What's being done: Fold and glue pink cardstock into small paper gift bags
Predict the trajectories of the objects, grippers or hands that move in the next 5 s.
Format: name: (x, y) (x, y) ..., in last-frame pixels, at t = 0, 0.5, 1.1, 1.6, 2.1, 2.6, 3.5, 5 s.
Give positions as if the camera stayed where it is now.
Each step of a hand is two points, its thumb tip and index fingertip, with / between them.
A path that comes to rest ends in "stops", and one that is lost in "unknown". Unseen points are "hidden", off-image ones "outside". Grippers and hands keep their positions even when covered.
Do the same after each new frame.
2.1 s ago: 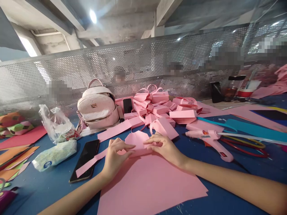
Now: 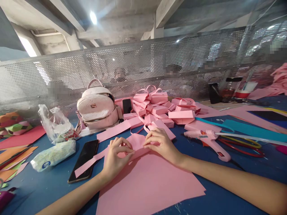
folded pink paper gift bag: (137, 145) (138, 145) (138, 146) (138, 146) (138, 145) (137, 145) (148, 162) (144, 167)
left hand: (133, 150)/(134, 157) (132, 150)/(134, 157) (136, 150)/(137, 154) (133, 152)/(135, 155) (130, 150)/(132, 155) (122, 139)/(125, 135) (134, 165)/(136, 149) (135, 202)/(148, 150)
right hand: (143, 145)/(144, 147) (145, 144)/(142, 143) (140, 148)/(144, 153) (147, 148)/(148, 152) (149, 144)/(148, 150) (150, 143)/(148, 141) (148, 150)/(138, 147) (154, 177)/(140, 146)

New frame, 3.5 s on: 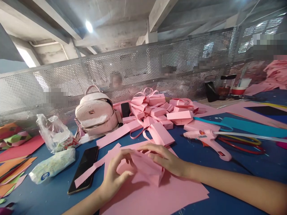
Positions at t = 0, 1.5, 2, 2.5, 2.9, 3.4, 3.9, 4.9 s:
folded pink paper gift bag: (147, 167) (143, 172) (134, 169) (134, 168) (136, 166) (136, 167) (138, 157) (135, 154)
left hand: (133, 171)/(135, 154) (135, 211)/(148, 155) (131, 200)/(138, 145) (133, 185)/(133, 143) (141, 183)/(136, 142) (139, 172)/(138, 147) (133, 161)/(138, 153) (134, 161)/(135, 149)
right hand: (147, 155)/(137, 152) (155, 182)/(138, 151) (151, 182)/(138, 180) (148, 180)/(143, 175) (147, 174)/(139, 167) (142, 175)/(136, 159) (143, 164)/(136, 150) (146, 156)/(146, 144)

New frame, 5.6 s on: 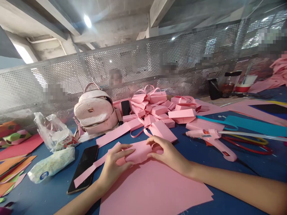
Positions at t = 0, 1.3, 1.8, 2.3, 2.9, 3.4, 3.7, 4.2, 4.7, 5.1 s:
folded pink paper gift bag: (136, 153) (139, 161) (142, 166) (144, 168) (143, 175) (146, 159) (145, 163) (141, 167) stops
left hand: (135, 161)/(136, 149) (133, 155)/(135, 156) (135, 156)/(139, 159) (138, 160)/(142, 161) (140, 164)/(142, 173) (131, 154)/(132, 160) (137, 161)/(135, 151) (133, 159)/(136, 167) (133, 158)/(136, 165) (134, 159)/(136, 163)
right hand: (148, 155)/(148, 146) (146, 150)/(149, 152) (142, 155)/(144, 156) (144, 156)/(144, 157) (142, 163)/(148, 169) (149, 145)/(154, 151) (147, 151)/(152, 157) (143, 150)/(149, 155) (145, 147)/(150, 152) (146, 146)/(151, 151)

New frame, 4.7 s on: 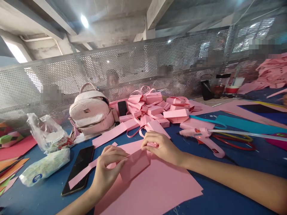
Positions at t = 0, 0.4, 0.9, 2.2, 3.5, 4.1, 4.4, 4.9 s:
folded pink paper gift bag: (134, 165) (134, 165) (134, 164) (132, 166) (135, 162) (135, 158) (131, 146) (138, 144)
left hand: (128, 157)/(130, 163) (129, 158)/(131, 161) (133, 195)/(131, 143) (132, 189)/(122, 137) (137, 181)/(121, 141) (138, 179)/(121, 137) (131, 157)/(117, 134) (107, 137)/(109, 131)
right hand: (139, 145)/(144, 150) (140, 145)/(145, 149) (142, 144)/(139, 146) (142, 176)/(128, 156) (144, 186)/(136, 139) (143, 178)/(133, 149) (148, 165)/(131, 160) (148, 167)/(131, 163)

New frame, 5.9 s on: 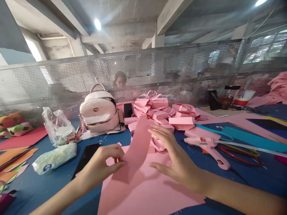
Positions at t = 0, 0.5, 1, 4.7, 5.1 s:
wide pink cardstock strip: (137, 149) (136, 191) (143, 172) (161, 187) (156, 186)
left hand: (126, 158)/(121, 166) (130, 182)/(141, 179) (133, 176)/(138, 178) unknown
right hand: (150, 161)/(149, 132) (151, 176)/(146, 164) (155, 164)/(155, 169) (172, 156)/(162, 154) (172, 154)/(172, 156)

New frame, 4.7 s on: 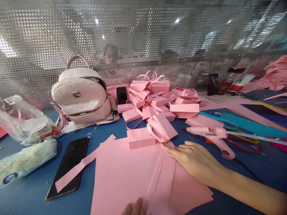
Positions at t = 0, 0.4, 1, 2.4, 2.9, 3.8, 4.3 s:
wide pink cardstock strip: (161, 180) (160, 187) (158, 214) (150, 194) (153, 206) (141, 212) outside
right hand: (176, 149)/(164, 146) (177, 148)/(176, 148) (167, 179)/(169, 181) (156, 179)/(158, 181) (169, 186)/(180, 195) (158, 177)/(159, 185) (141, 200)/(147, 201)

